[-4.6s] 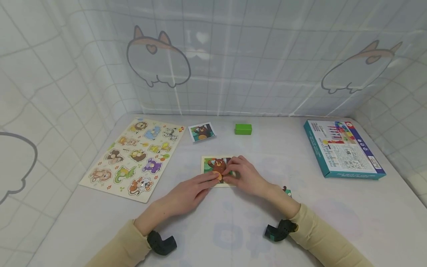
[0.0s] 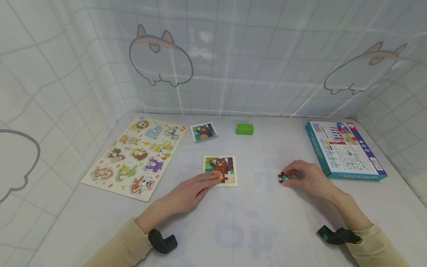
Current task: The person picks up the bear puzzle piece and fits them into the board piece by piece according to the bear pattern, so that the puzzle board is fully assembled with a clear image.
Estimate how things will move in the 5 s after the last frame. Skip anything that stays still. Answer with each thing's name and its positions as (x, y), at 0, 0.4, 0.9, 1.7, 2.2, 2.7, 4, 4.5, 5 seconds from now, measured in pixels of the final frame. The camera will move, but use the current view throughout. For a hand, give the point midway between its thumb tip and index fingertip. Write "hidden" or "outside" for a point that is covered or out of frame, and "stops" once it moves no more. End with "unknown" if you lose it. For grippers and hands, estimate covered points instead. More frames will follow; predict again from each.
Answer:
green and brown puzzle piece: (283, 177) (281, 177) (264, 175) (233, 174) (231, 176) stops
right hand: (279, 180) (277, 180) (259, 178) (227, 177) (224, 180) stops

